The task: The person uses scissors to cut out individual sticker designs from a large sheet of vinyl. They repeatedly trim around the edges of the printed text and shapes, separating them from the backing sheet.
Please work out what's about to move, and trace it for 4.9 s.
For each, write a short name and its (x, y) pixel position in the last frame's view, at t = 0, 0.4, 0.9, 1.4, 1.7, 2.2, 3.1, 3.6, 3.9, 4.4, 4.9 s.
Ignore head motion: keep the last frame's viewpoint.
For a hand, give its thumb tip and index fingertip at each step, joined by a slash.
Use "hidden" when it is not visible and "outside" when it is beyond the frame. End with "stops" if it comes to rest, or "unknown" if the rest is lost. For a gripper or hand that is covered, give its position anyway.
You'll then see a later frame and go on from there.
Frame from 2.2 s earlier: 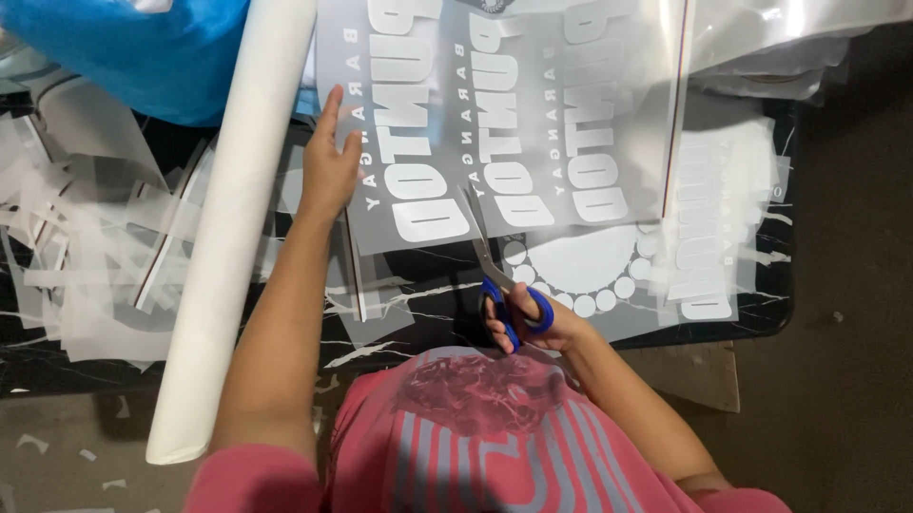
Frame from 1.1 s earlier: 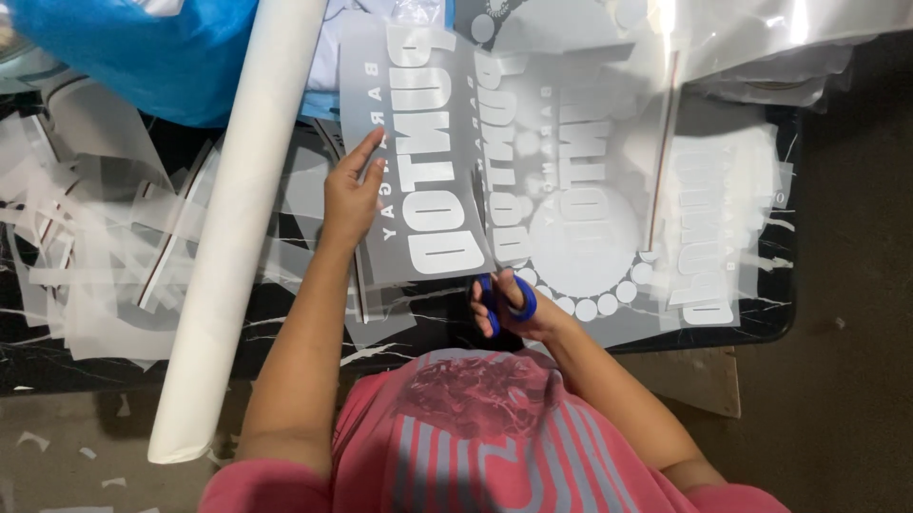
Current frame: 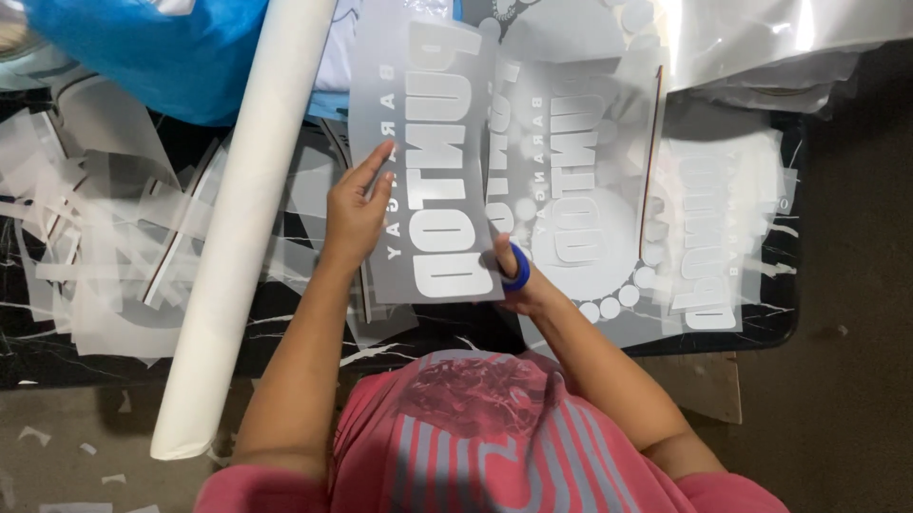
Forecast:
blue-handled scissors: (509, 256) (504, 255) (495, 242) (501, 229) (505, 212) (508, 193) (505, 156) (546, 117) (499, 150) (581, 155) (584, 167)
large translucent vinyl sheet with repeated lettering: (545, 168) (544, 169) (540, 170) (540, 172) (542, 172) (546, 170) (564, 186) stops
cut-out BARANGAY PUNTOD vinyl sticker: (428, 161) (423, 164) (421, 171) (428, 176) (432, 181) (438, 191) (435, 189) (415, 260) (441, 277) (474, 203) (505, 147)
left hand: (391, 177)/(388, 142) (387, 181)/(384, 145) (387, 190)/(384, 155) (393, 195)/(389, 160) (397, 200)/(394, 164) (404, 205)/(403, 169) (392, 196)/(390, 159) (413, 206)/(425, 148) (444, 219)/(463, 151) (399, 131)/(393, 101) (499, 248)/(496, 233)
right hand: (504, 237)/(460, 253) (497, 236)/(461, 257) (495, 220)/(473, 249) (501, 203)/(456, 218) (505, 192)/(457, 196) (509, 176)/(460, 190) (515, 152)/(475, 176) (518, 157)/(524, 141) (497, 201)/(496, 176) (549, 183)/(557, 178) (551, 169)/(558, 170)

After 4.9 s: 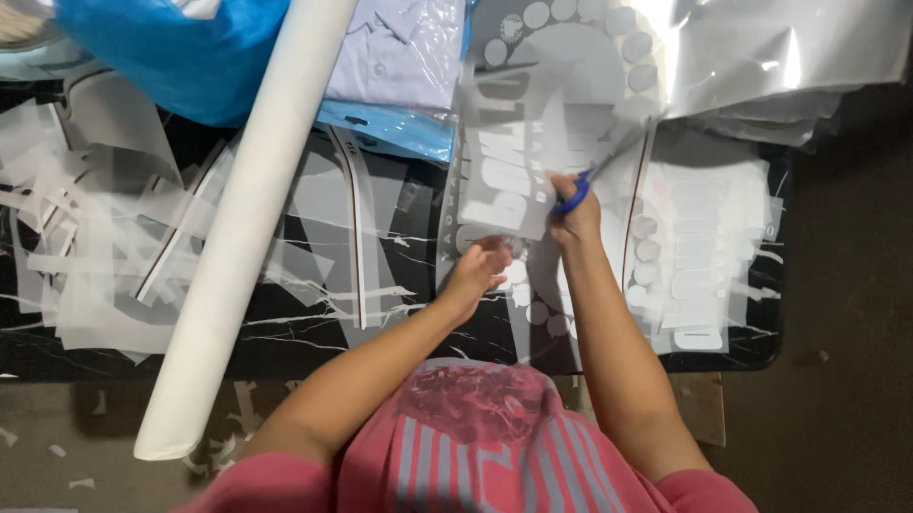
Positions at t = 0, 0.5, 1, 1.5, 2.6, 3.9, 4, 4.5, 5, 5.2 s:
blue-handled scissors: (588, 177) (590, 170) (542, 310) (546, 289) (542, 279) (542, 246) (543, 246) (544, 238) (541, 233) (556, 223)
cut-out BARANGAY PUNTOD vinyl sticker: (511, 154) (513, 138) (505, 135) (508, 143) (526, 150) (519, 141) (519, 145) (513, 154) (512, 161) (516, 172)
left hand: (502, 252)/(499, 238) (513, 211)/(520, 223) (519, 211)/(520, 212) (525, 219)/(527, 220) (521, 232)/(523, 234) (504, 238)/(511, 241) (501, 239)/(507, 242) (493, 247)/(501, 248) (489, 253)/(497, 257) (488, 264)/(496, 267)
right hand: (555, 177)/(562, 178) (560, 186)/(570, 182) (555, 320)/(525, 331) (557, 292)/(528, 310) (548, 277)/(527, 297) (540, 237)/(520, 257) (545, 233)/(522, 254) (546, 225)/(521, 247) (537, 224)/(512, 246) (561, 211)/(522, 231)

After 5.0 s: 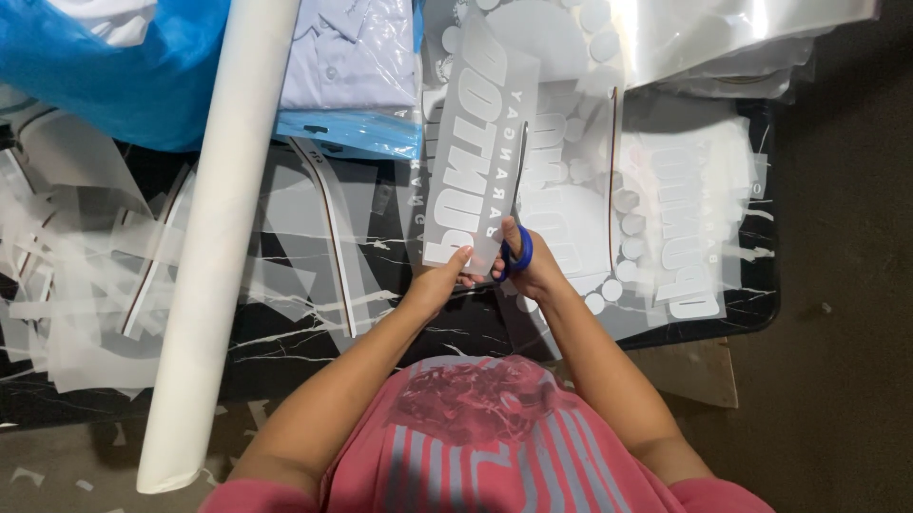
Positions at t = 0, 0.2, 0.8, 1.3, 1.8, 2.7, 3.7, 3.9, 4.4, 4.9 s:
blue-handled scissors: (516, 225) (528, 214) (526, 206) (528, 198) (525, 193) (662, 242) (737, 255) (746, 251) (854, 308) (790, 215)
cut-out BARANGAY PUNTOD vinyl sticker: (481, 154) (487, 164) (474, 178) (463, 185) (449, 198) (555, 263) (640, 253) (644, 243) (650, 240) (660, 226)
cut-out BARANGAY PUNTOD vinyl sticker: (688, 228) (688, 228) (688, 228) (688, 228) (688, 228) (688, 228) (688, 228) (695, 253) (805, 239) (678, 227)
left hand: (469, 250)/(478, 253) (470, 262)/(479, 263) (454, 272)/(460, 270) (436, 280)/(441, 281) (420, 287)/(424, 291) (462, 246)/(455, 238) (598, 213)/(595, 212) (597, 212)/(599, 209) (606, 199)/(605, 179) (588, 167)/(616, 181)
right hand: (510, 216)/(490, 240) (531, 201)/(497, 225) (530, 196)/(509, 226) (533, 194)/(513, 219) (528, 190)/(512, 216) (633, 254)/(637, 243) (690, 262)/(741, 266) (711, 266)/(746, 265) (827, 290)/(841, 290) (742, 227)/(750, 219)

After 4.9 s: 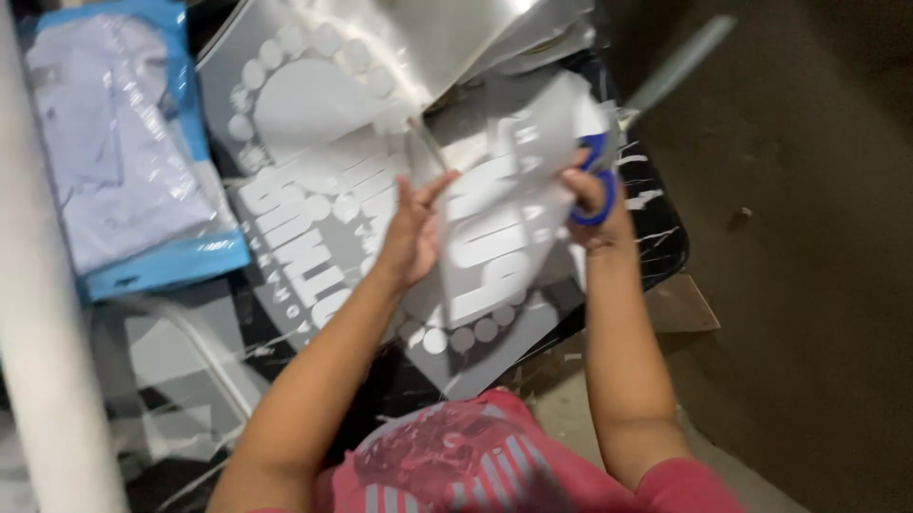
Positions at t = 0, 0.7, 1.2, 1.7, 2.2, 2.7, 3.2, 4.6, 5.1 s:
blue-handled scissors: (606, 150) (419, 131) (441, 155) (453, 322) (444, 310) (435, 314) (430, 307) (424, 278) (419, 269)
cut-out BARANGAY PUNTOD vinyl sticker: (520, 196) (503, 171) stops
cut-out BARANGAY PUNTOD vinyl sticker: (506, 207) (336, 174) (328, 168) (329, 189) (321, 196) (341, 193) (347, 201) (363, 222) (358, 234)
left hand: (413, 181)/(458, 177) (304, 237)/(269, 225) (366, 250)/(371, 247) (369, 265)/(370, 251) (355, 273)/(361, 259) (399, 266)/(412, 268) (398, 279)/(411, 282) (402, 319)/(415, 323) (396, 332)/(409, 337)
right hand: (571, 178)/(579, 165) (397, 163)/(404, 150) (421, 177)/(429, 178) (466, 325)/(452, 349) (446, 315)/(455, 341) (438, 314)/(437, 340) (425, 313)/(434, 334) (421, 272)/(421, 299) (413, 261)/(411, 290)

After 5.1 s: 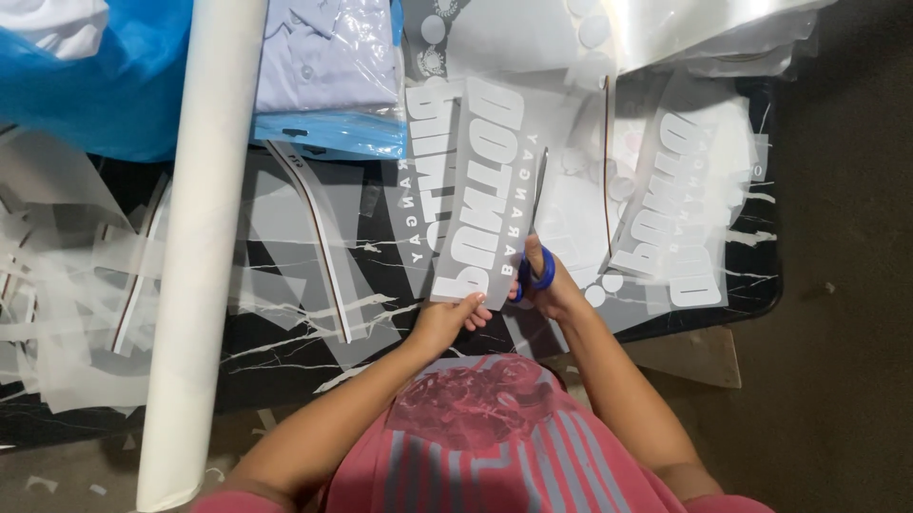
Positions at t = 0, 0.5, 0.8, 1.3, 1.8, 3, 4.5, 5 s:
blue-handled scissors: (532, 245) (531, 234) (529, 230) (536, 227) (543, 226) (748, 222) (626, 169) (623, 164)
large translucent vinyl sheet with repeated lettering: (545, 192) (545, 192) (545, 192) (545, 192) (545, 192) (545, 192) (508, 189) (516, 150)
cut-out BARANGAY PUNTOD vinyl sticker: (488, 190) (480, 203) (474, 206) (462, 211) (462, 240) (743, 212) (695, 232) (695, 232)
left hand: (479, 295)/(485, 305) (465, 304)/(470, 313) (457, 302)/(461, 314) (433, 305)/(436, 316) (408, 320)/(408, 331) (654, 256)/(644, 231) (421, 205)/(408, 194) (413, 185)/(413, 161)
right hand: (534, 235)/(512, 261) (537, 225)/(515, 254) (527, 228)/(517, 252) (535, 230)/(525, 249) (540, 223)/(528, 243) (714, 228)/(723, 227) (594, 183)/(618, 178) (592, 178)/(617, 175)

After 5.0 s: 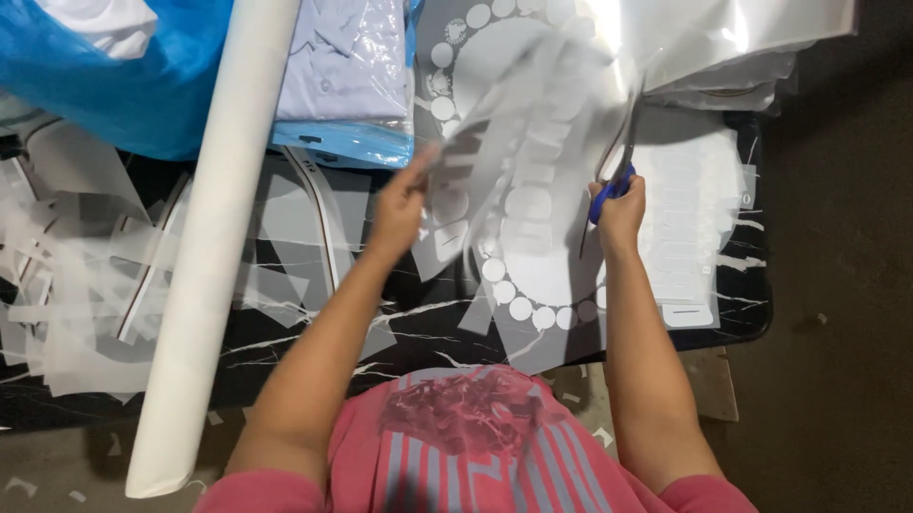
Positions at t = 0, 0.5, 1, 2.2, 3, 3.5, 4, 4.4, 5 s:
blue-handled scissors: (619, 171) (516, 284) (496, 262) (495, 257) (501, 258) (501, 243) (505, 226) (502, 201) (491, 192)
large translucent vinyl sheet with repeated lettering: (521, 150) (450, 102) (449, 95) (479, 132) (470, 155) (482, 172) (493, 184) (518, 173) (521, 178)
left hand: (421, 183)/(422, 160) (346, 95)/(350, 71) (350, 107)/(356, 87) (382, 153)/(391, 153) (389, 189)/(400, 195) (395, 206)/(407, 211) (401, 219)/(411, 223) (400, 222)/(412, 225) (393, 225)/(404, 229)
right hand: (590, 184)/(614, 181) (518, 296)/(504, 295) (522, 261)/(490, 284) (508, 267)/(484, 283) (494, 243)/(473, 262) (500, 228)/(462, 247) (503, 212)/(464, 222) (503, 183)/(456, 193) (488, 170)/(458, 192)

